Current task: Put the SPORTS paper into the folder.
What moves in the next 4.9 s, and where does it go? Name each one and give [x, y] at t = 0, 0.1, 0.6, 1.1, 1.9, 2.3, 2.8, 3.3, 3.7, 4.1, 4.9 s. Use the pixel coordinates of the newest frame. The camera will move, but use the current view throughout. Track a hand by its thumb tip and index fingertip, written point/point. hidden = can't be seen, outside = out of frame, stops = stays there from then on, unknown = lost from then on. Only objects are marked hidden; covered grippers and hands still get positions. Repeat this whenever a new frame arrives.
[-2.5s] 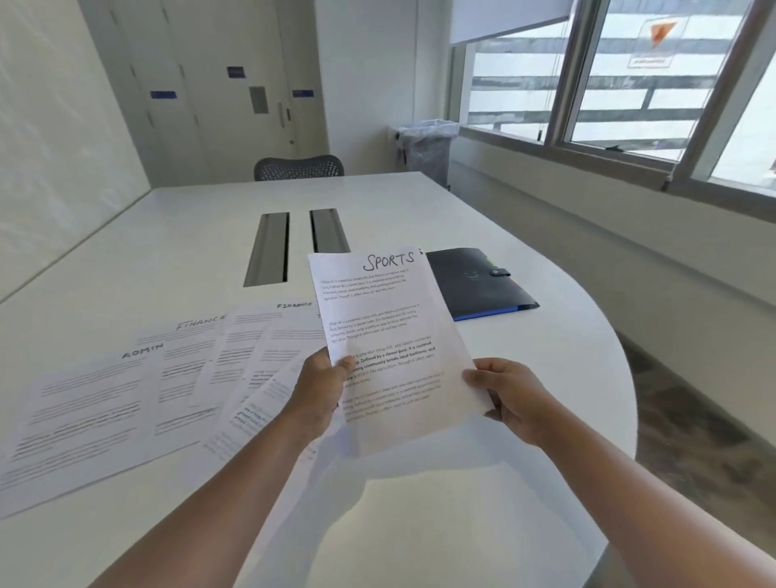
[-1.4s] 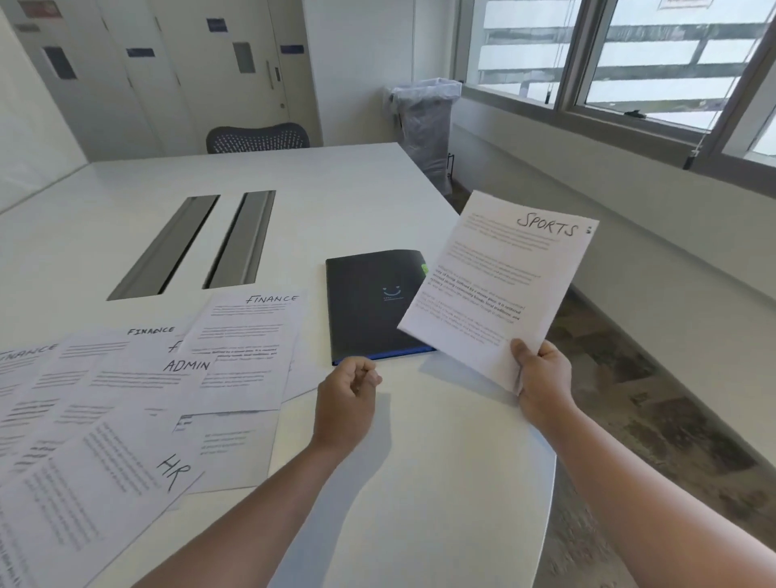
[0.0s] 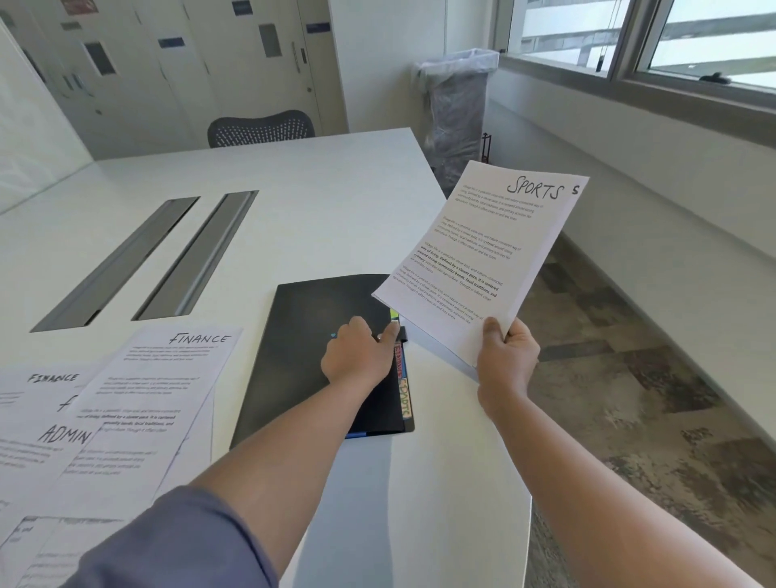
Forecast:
paper marked SPORTS: [483, 256] [482, 254] [478, 254] [484, 253] [452, 256] [440, 272] [438, 279] [471, 276] [508, 280] [503, 290] [443, 323]
black expanding folder with blue pockets: [321, 358] [321, 357] [323, 353] [324, 351] [335, 366] [334, 367] [337, 368] [337, 369] [331, 376] stops
left hand: [393, 322]/[370, 341] [400, 325]/[369, 338] [408, 329]/[377, 334] [405, 327]/[394, 334] [424, 346]/[419, 333] [417, 349]/[414, 340] [414, 443]/[388, 388] [372, 416]/[367, 429] [313, 393]/[310, 436] [286, 393]/[295, 427] [284, 394]/[292, 428]
right hand: [494, 322]/[481, 321] [493, 320]/[480, 321] [492, 320]/[480, 316] [496, 319]/[484, 314] [465, 319]/[456, 311] [466, 322]/[458, 313] [466, 323]/[459, 315] [488, 332]/[484, 321] [529, 342]/[524, 330] [560, 345]/[544, 336] [511, 359]/[494, 358]

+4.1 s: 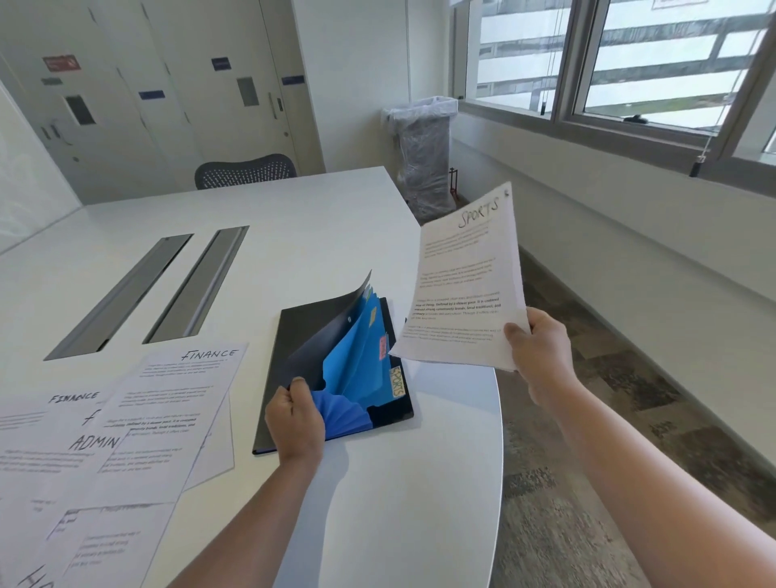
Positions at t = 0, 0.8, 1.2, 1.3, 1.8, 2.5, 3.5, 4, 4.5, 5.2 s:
paper marked SPORTS: [467, 289] [423, 317] [423, 320] [420, 321] [420, 323] [409, 342] [399, 347] [393, 346] [392, 349] hidden
right hand: [514, 327]/[500, 321] [478, 340]/[465, 342] [481, 342]/[468, 342] [476, 345]/[466, 345] [475, 349]/[469, 348] [445, 352]/[440, 352] [407, 350]/[411, 346] [383, 361]/[391, 356] [388, 356]/[389, 356] [370, 361]/[367, 366]

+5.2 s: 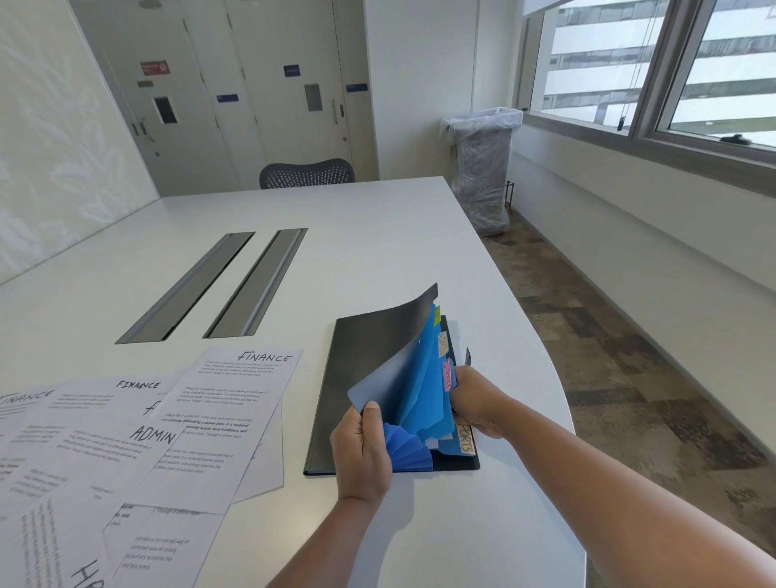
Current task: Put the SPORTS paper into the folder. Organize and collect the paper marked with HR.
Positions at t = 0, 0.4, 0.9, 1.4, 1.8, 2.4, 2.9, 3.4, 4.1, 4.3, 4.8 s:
paper marked HR: [36, 546] [36, 546] [36, 546] [36, 546] [36, 546] [36, 546] outside outside outside [76, 534] [120, 503]
paper marked ADMIN: [91, 467] [91, 467] [91, 467] [91, 467] [91, 467] [91, 467] [91, 467] [91, 467] [91, 467] [91, 467] [57, 507]
left hand: [371, 406]/[381, 437] [450, 442]/[416, 451] [368, 517]/[367, 463] outside outside outside outside outside outside outside outside
right hand: [431, 389]/[428, 395] [466, 409]/[459, 385] [424, 470]/[430, 445] outside/[228, 543] outside outside outside outside/[42, 565] outside outside outside

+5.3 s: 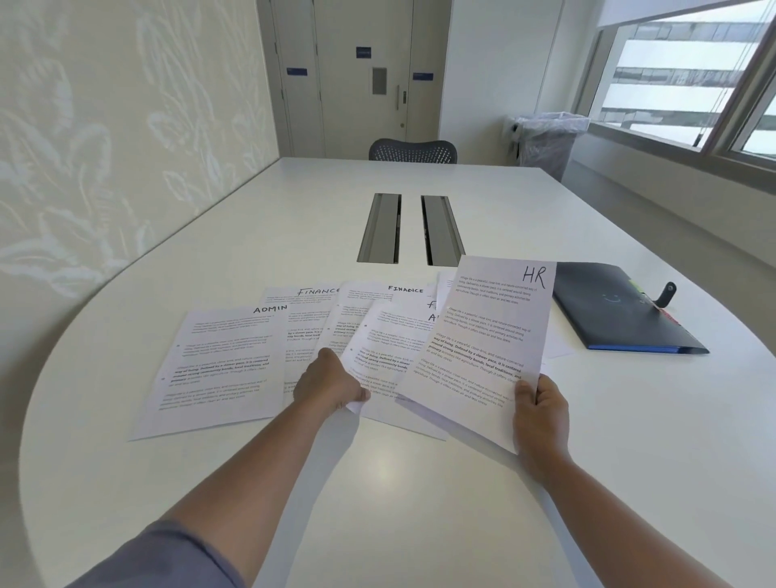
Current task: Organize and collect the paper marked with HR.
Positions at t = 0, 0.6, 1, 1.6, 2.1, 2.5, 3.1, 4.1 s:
paper marked HR: [481, 346] [483, 345] [492, 344] [509, 349] [510, 343] [507, 345] [518, 346] [445, 348]
paper marked ADMIN: [390, 361] [278, 367] [267, 365] stops
paper marked FINANCE: [412, 303] [412, 303] [412, 303] [419, 347] [418, 343] [347, 363] [313, 374] [313, 374]
paper marked FINANCE: [453, 303] [453, 303] [453, 303] [453, 303] [453, 303] [453, 303] [453, 303] [510, 310]
left hand: [369, 392]/[338, 369] [210, 393]/[202, 387] [322, 380]/[309, 352] [419, 378]/[375, 355] [392, 358]/[386, 359] [285, 371]/[276, 365] [407, 354]/[385, 344] [414, 373]/[423, 372]
right hand: [525, 385]/[517, 397] [525, 384]/[515, 393] [531, 388]/[523, 398] [563, 378]/[550, 381] [564, 378]/[551, 383] [567, 378]/[553, 383] [558, 382]/[546, 383] [514, 341]/[536, 334]

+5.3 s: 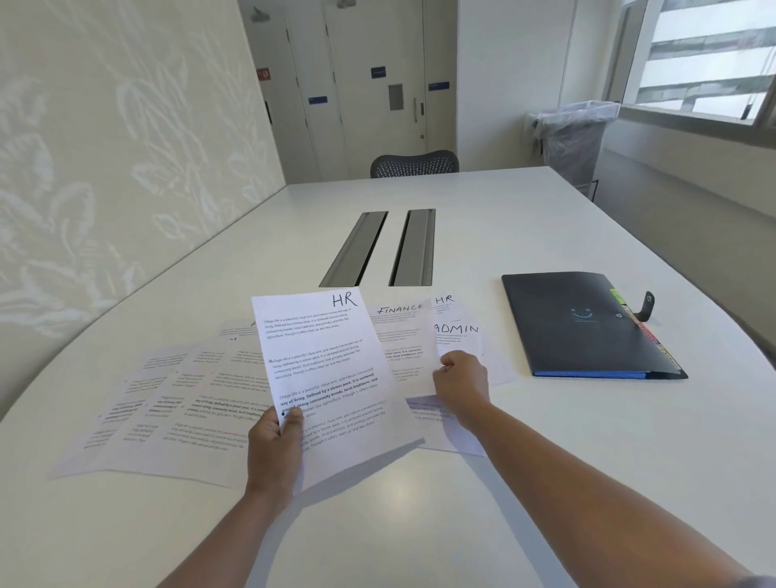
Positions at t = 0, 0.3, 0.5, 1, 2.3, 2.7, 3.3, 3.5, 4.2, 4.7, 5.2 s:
paper marked HR: [333, 378] [339, 380] [339, 381] [342, 381] [283, 386] [268, 378] [347, 332] [349, 338] [350, 367] [350, 358] [350, 339]
paper marked HR: [467, 315] [467, 315] [474, 330] [466, 302] [341, 386] [339, 384] [359, 349] [352, 340] [350, 367] [350, 358] [350, 339]
left hand: [296, 410]/[305, 406] [300, 412]/[310, 409] [300, 412]/[311, 408] [301, 412]/[313, 409] [304, 410]/[314, 414] [297, 417]/[306, 410] [296, 388]/[304, 374] [292, 370]/[291, 350] [303, 376]/[300, 361] [314, 391]/[322, 378] [294, 386]/[283, 375]
right hand: [450, 374]/[440, 365] [471, 369]/[486, 358] [480, 379]/[497, 372] [509, 330]/[508, 340] [411, 400]/[402, 401] [403, 407]/[407, 382] [395, 380]/[389, 360] [394, 363]/[389, 347] [386, 386]/[386, 366] [398, 392]/[392, 383] [419, 389]/[415, 375]

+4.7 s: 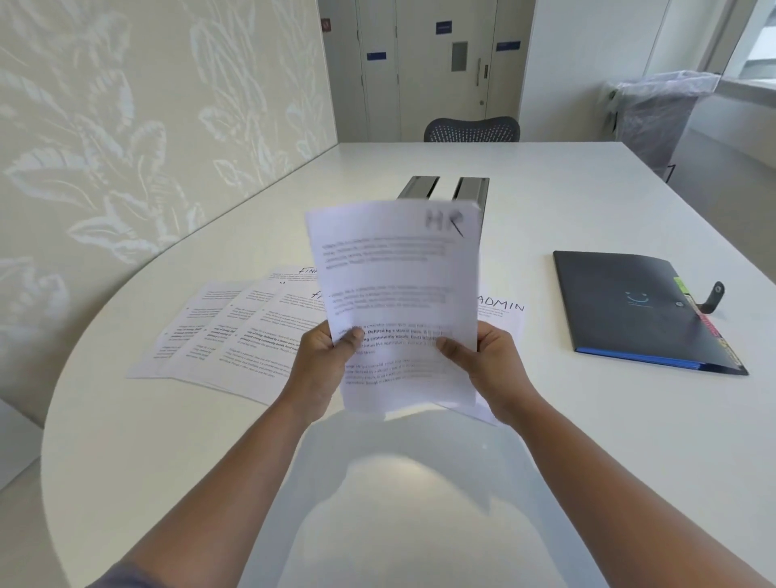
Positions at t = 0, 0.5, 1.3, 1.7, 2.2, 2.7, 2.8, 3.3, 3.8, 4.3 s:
paper marked HR: [398, 306] [400, 288] [408, 338] [417, 334] [421, 310] [396, 310] [397, 301] [371, 306] [372, 306] [424, 306]
paper marked HR: [398, 306] [400, 288] [408, 338] [417, 334] [421, 310] [396, 310] [397, 301] [371, 306] [372, 306] [424, 306]
paper marked FINANCE: [267, 346] [267, 346] [267, 346] [267, 346] [266, 337] [262, 338] [276, 340] [282, 347] [285, 344] [306, 338]
left hand: [360, 331]/[369, 321] [342, 324]/[333, 313] [336, 355]/[341, 339] [327, 369]/[327, 361] [332, 370]/[324, 358] [283, 340]/[280, 326] [255, 329]/[236, 318] [259, 363]/[232, 334] [249, 352]/[239, 335] [259, 346]/[263, 339]
right hand: [440, 343]/[435, 334] [461, 343]/[459, 329] [468, 361]/[464, 349] [482, 353]/[478, 346] [438, 353]/[438, 347] [421, 350]/[415, 346] [416, 345]/[411, 341] [400, 345]/[392, 350] [402, 346]/[393, 349] [430, 348]/[435, 342]

